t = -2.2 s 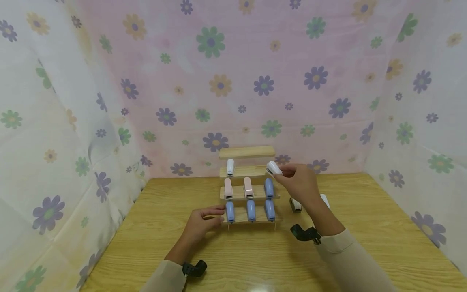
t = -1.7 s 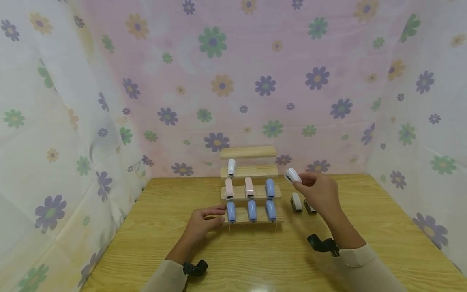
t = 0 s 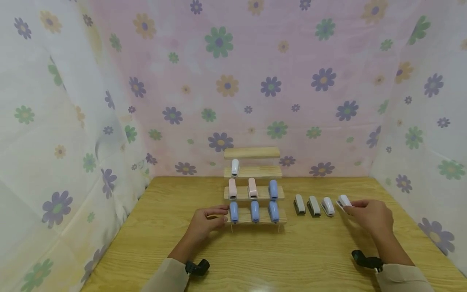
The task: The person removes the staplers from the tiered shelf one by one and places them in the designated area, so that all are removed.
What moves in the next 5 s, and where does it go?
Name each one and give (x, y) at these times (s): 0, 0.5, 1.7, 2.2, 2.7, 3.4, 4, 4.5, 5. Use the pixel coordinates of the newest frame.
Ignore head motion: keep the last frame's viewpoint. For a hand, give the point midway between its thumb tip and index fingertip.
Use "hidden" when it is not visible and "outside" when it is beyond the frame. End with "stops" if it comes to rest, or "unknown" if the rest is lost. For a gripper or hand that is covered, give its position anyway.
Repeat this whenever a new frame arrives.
right hand: (353, 207) (350, 211) (351, 210) (353, 210) (354, 207) (334, 188) (306, 174) (282, 170) (262, 168)

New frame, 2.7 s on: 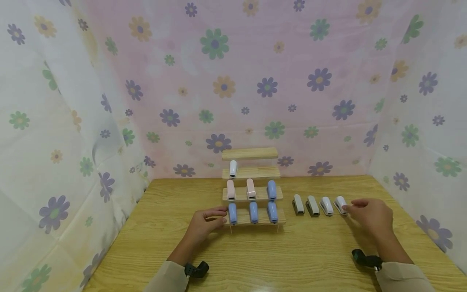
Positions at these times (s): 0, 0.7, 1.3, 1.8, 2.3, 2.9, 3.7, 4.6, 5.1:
right hand: (353, 205) (332, 187) (304, 174) (279, 170) (260, 168) (240, 169) (237, 175) (237, 169) (240, 171)

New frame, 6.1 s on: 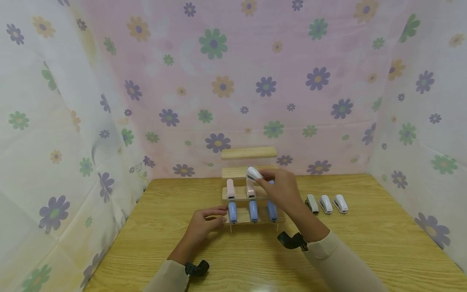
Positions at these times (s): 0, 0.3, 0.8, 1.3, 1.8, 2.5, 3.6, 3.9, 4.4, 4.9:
white mini stapler: (254, 174) (262, 177) (274, 179) (289, 181) (307, 181) (332, 181) (354, 195) (355, 198) (355, 201) (355, 202)
right hand: (260, 176) (269, 180) (281, 182) (296, 183) (315, 184) (341, 184) (364, 200) (364, 203) (364, 206) (363, 208)

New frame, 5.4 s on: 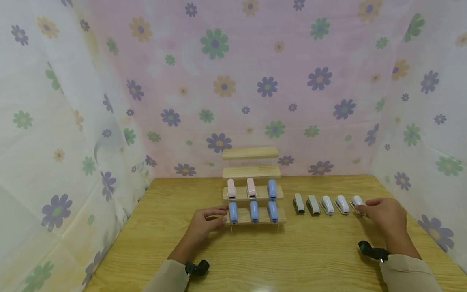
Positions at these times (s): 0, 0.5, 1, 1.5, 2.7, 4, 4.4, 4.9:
right hand: (367, 207) (365, 196) (351, 190) (332, 182) (283, 183) (277, 190) stops

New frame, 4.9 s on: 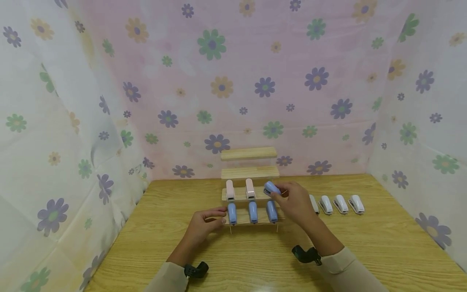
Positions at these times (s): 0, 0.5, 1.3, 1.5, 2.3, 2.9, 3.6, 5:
blue mini stapler: (272, 189) (276, 191) (292, 198) (296, 203) (296, 217) (296, 221) stops
right hand: (277, 191) (282, 194) (300, 204) (304, 208) (305, 222) (303, 226) (300, 227) (299, 227)

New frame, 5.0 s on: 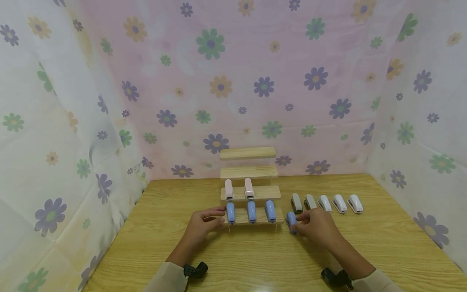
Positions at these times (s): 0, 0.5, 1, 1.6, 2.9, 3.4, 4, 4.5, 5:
right hand: (298, 227) (298, 226) (298, 217) (287, 203) (256, 188) (251, 189) (249, 188) (250, 189) (257, 190)

